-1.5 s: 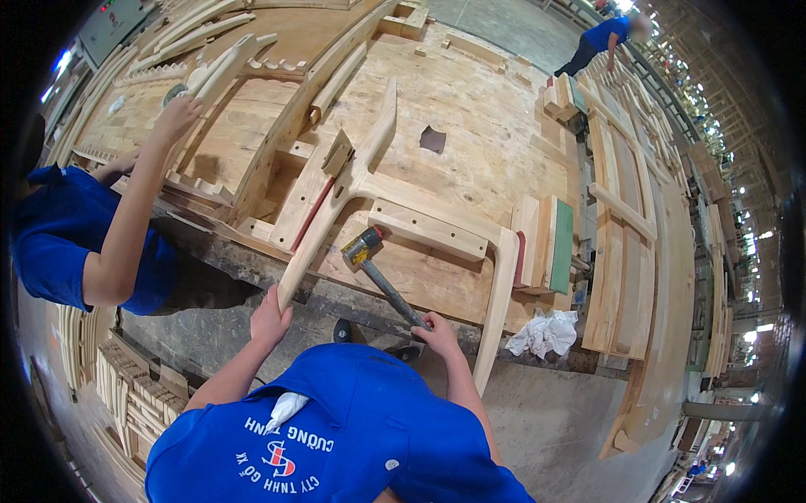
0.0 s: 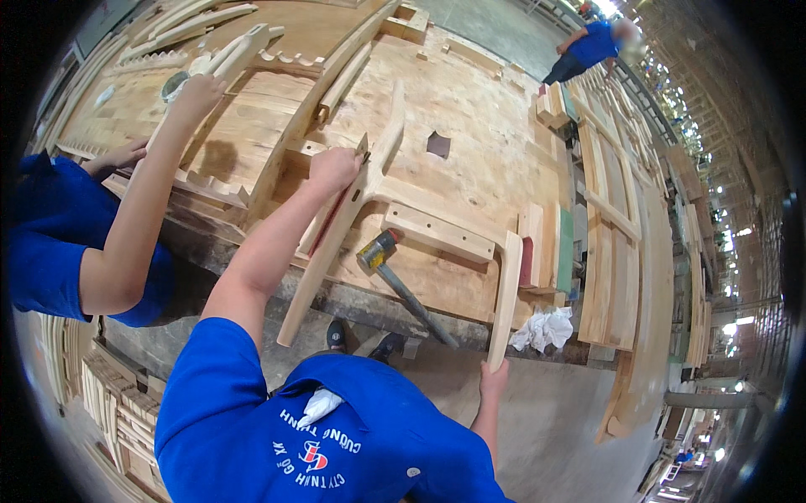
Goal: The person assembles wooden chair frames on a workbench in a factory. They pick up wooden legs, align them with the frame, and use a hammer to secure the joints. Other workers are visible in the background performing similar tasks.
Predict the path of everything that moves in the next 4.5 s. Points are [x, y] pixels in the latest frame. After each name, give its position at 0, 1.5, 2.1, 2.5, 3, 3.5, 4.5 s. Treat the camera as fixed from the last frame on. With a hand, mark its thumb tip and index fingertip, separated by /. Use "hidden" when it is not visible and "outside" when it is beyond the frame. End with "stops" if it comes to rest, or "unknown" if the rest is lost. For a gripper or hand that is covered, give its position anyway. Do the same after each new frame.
assembled wooden chair side frame: [440, 209] [449, 208] [591, 190] [708, 277] [683, 284] [670, 245] [665, 221]
brown cardboard piece: [361, 150] [309, 164] stops
left hand: [363, 157]/[349, 163] [304, 321]/[288, 321] [370, 230]/[360, 219] [608, 207]/[624, 184] [372, 291]/[364, 282] [353, 311]/[352, 301] [364, 331]/[360, 319]
right hand: [482, 361]/[499, 357] [480, 368]/[480, 365] [520, 370]/[523, 366] [594, 373]/[601, 354] [604, 347]/[607, 338] [616, 265]/[614, 267] [633, 221]/[627, 222]

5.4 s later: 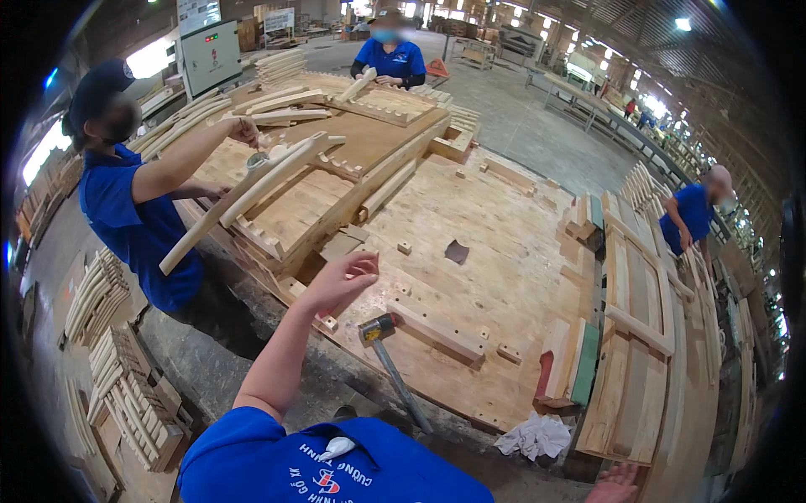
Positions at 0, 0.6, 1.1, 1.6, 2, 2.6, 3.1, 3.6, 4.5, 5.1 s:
brown cardboard piece: [340, 245] [340, 245] [340, 245] [340, 245] [340, 245] [340, 245] [340, 245] [340, 245] [329, 265] [343, 247]
left hand: [377, 279]/[375, 255] [309, 329]/[306, 314] [308, 375]/[299, 367] [319, 354]/[314, 333] [319, 385]/[313, 342] [318, 387]/[316, 345] [327, 354]/[327, 348] [338, 250]/[336, 254] [318, 277]/[319, 283] [316, 278]/[321, 279]
right hand: [655, 489]/[656, 470] [411, 384]/[424, 370] [412, 382]/[417, 384] [418, 378]/[420, 380] [421, 376]/[422, 380] [426, 378]/[426, 379] stops

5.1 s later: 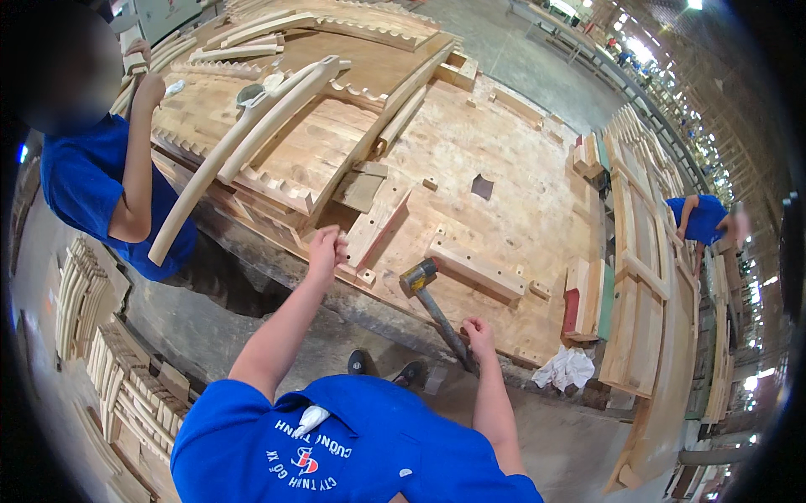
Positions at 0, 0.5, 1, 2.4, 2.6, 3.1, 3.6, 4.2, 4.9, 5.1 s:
left hand: [334, 229]/[339, 228] [339, 316]/[323, 287] [338, 315]/[323, 287] unknown
right hand: [463, 319]/[462, 319] [463, 319]/[462, 319] [461, 319]/[461, 320] [462, 319]/[461, 319] [463, 319]/[461, 319] [462, 318]/[461, 317] [460, 319]/[460, 319] [456, 319]/[456, 318] [442, 333]/[454, 325] [452, 334]/[464, 329]

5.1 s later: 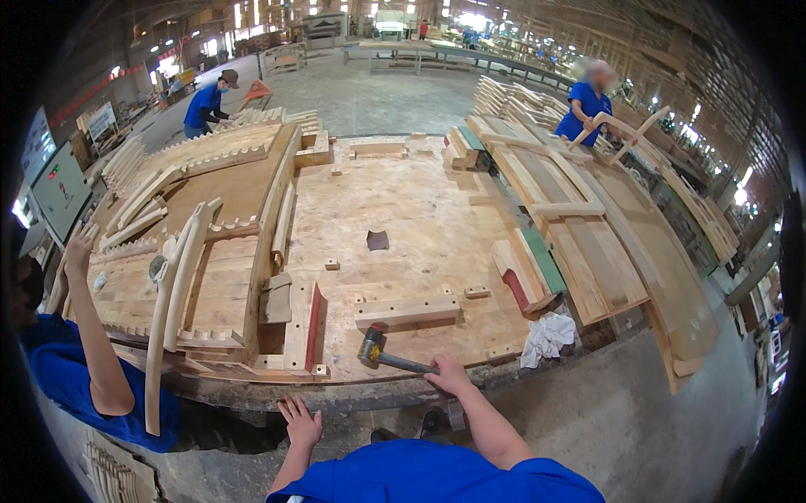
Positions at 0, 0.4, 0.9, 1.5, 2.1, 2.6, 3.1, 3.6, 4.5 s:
long curved wooden back leg: [164, 294] [164, 294] [164, 294] [164, 294] [164, 294] [166, 299] [168, 290] [155, 264] [340, 289]
right hand: [425, 376]/[433, 365] [431, 359]/[441, 361] [431, 358]/[438, 364] [432, 358]/[437, 361] [438, 358]/[442, 361] [438, 357]/[443, 359] [440, 356]/[444, 358] [435, 361]/[441, 361] [433, 365]/[437, 365]

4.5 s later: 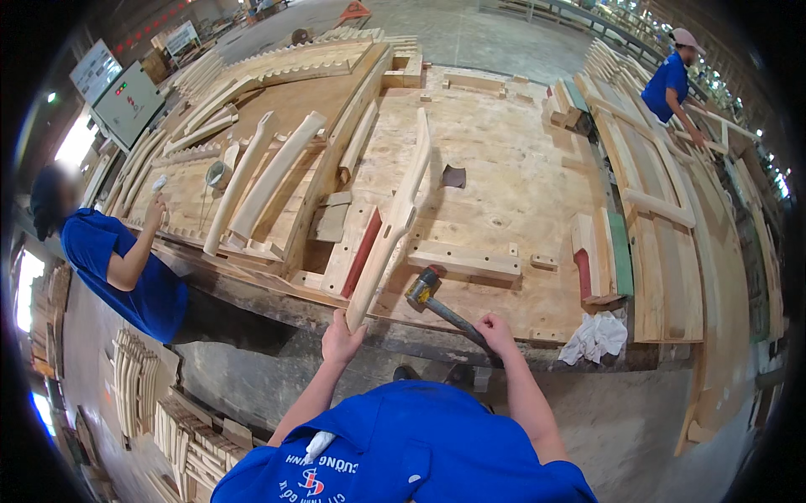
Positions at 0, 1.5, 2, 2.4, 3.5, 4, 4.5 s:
long curved wooden back leg: [399, 220] [380, 236] [380, 236] [380, 236] [385, 227] [382, 235] [382, 237]
flat wooden cross rail: [275, 171] [283, 154] [396, 135] [433, 198] [525, 193] [474, 219] [514, 155]
left hand: [365, 326]/[345, 313] [281, 182]/[267, 165] [365, 147]/[389, 118] [450, 219]/[478, 197] [361, 312]/[341, 306] [363, 312]/[340, 313] [376, 299]/[357, 282]
right hand: [474, 324]/[478, 325] [518, 331]/[519, 334] [509, 267]/[514, 260] [479, 245]/[488, 204] [527, 211]/[525, 192] [484, 237]/[485, 207] [498, 186]/[516, 173]

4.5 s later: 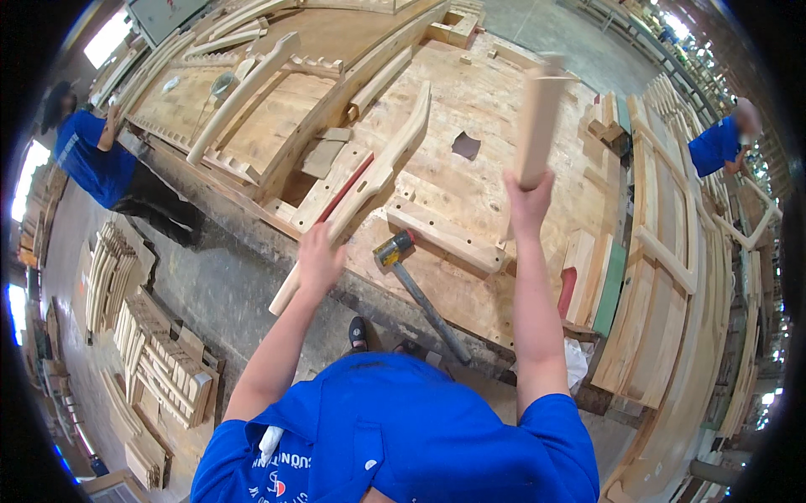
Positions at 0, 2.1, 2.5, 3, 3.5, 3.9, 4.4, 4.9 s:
flat wooden cross rail: [535, 145] [459, 216] [458, 212] [458, 211] [465, 217] stops
short wooden front leg: [238, 97] [238, 97] [238, 97] [238, 97] [244, 93] [249, 52] [410, 95] [555, 232]
left hand: [344, 246]/[330, 224] [318, 269]/[308, 241] [319, 270]/[309, 243] [302, 235]/[298, 227] [242, 117]/[228, 104] [236, 93]/[224, 86] [407, 178]/[413, 152] [501, 305]/[514, 269]
right hand: [507, 171]/[533, 165] [461, 213]/[468, 206] [458, 206]/[464, 210] [455, 208]/[464, 203] [446, 311]/[444, 308] [459, 338]/[458, 332] [414, 263]/[441, 236] [479, 302]/[513, 283]

